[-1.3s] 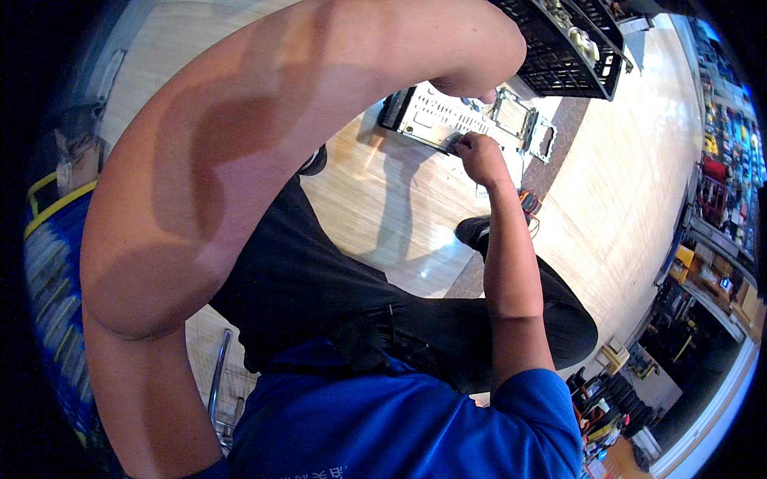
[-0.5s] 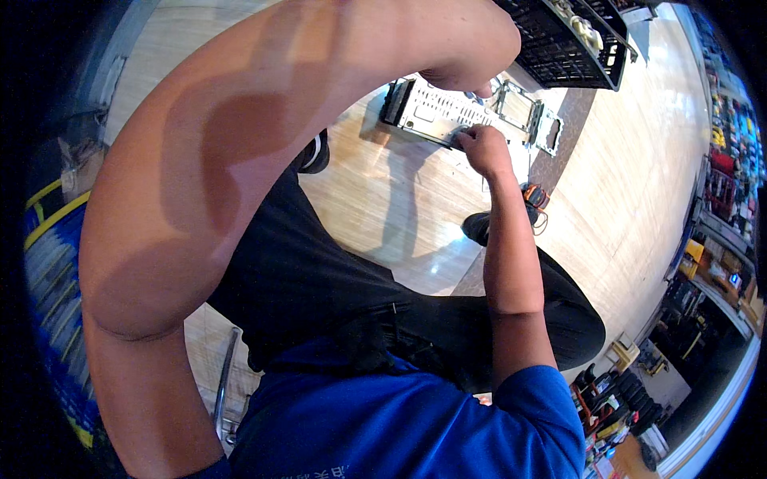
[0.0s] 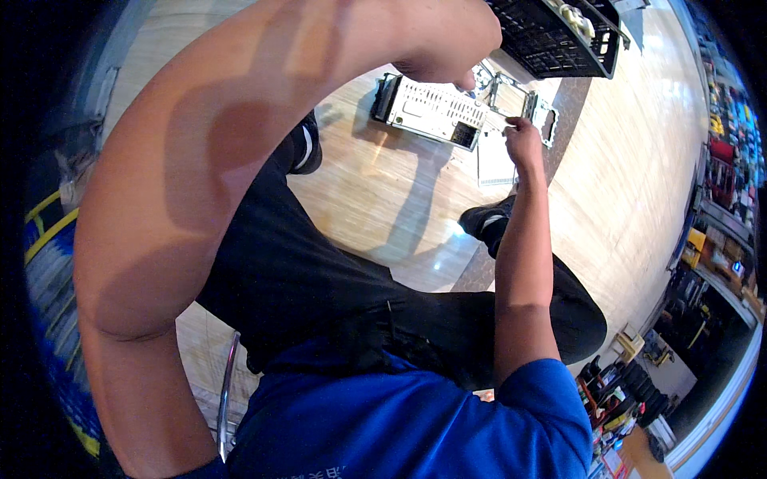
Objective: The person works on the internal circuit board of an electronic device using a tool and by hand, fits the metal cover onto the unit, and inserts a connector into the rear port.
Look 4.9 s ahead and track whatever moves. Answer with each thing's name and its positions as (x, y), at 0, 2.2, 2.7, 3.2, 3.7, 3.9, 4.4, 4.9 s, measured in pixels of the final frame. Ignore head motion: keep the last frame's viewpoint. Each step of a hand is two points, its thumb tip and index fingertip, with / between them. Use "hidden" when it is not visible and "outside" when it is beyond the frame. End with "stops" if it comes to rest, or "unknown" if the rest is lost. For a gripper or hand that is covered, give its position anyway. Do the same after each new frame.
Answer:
right hand: (505, 128)/(504, 123) (446, 132)/(447, 129) (447, 131)/(445, 126) (445, 131)/(445, 126) (446, 131)/(449, 129) (442, 130)/(446, 127) (442, 127)/(446, 128) (441, 134)/(441, 134)

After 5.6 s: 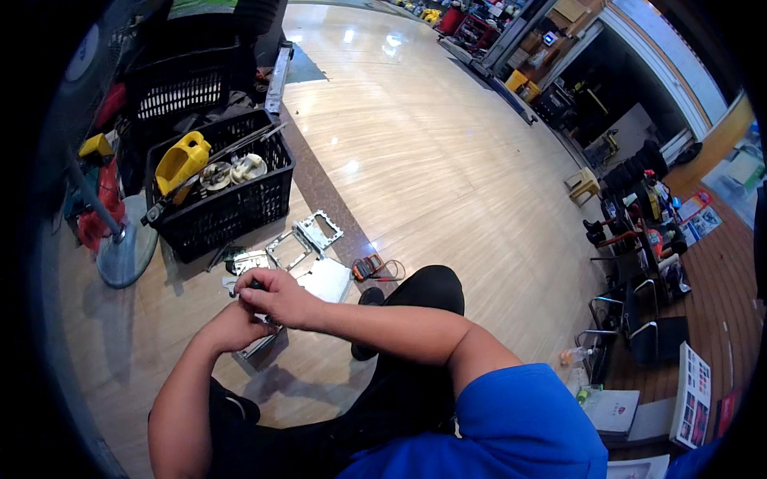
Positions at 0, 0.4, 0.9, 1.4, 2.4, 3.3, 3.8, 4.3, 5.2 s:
thin green-handled screwdriver: (254, 287) (262, 309) (258, 325) (255, 329) (271, 321) (271, 330) stops
left hand: (272, 330)/(271, 308) (260, 348)/(262, 351) (251, 352)/(248, 347) (250, 353)/(246, 350) (259, 373)/(254, 374) (277, 406)/(280, 408) (279, 404)/(280, 403) unknown
right hand: (245, 292)/(242, 292) (250, 309)/(248, 307) (262, 336)/(257, 325) (265, 337)/(258, 325) (286, 321)/(275, 313) (285, 325)/(278, 322) (290, 324)/(278, 321) (285, 325)/(277, 321) (281, 326)/(273, 323)

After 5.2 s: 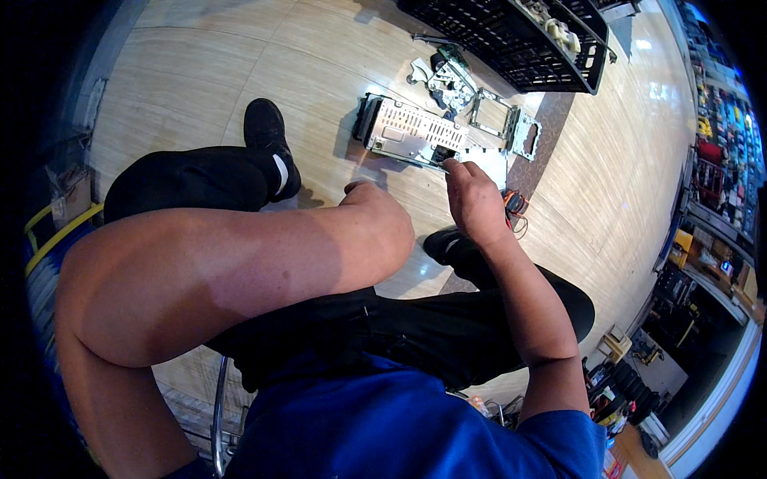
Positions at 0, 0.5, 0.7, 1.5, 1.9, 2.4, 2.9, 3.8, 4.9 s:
left hand: (368, 248)/(369, 242) (371, 248)/(368, 246) (372, 247)/(369, 245) (361, 265)/(378, 248) (375, 251)/(371, 248) (366, 269)/(383, 251) (365, 269)/(383, 250) (377, 253)/(374, 250) (379, 254)/(375, 251)

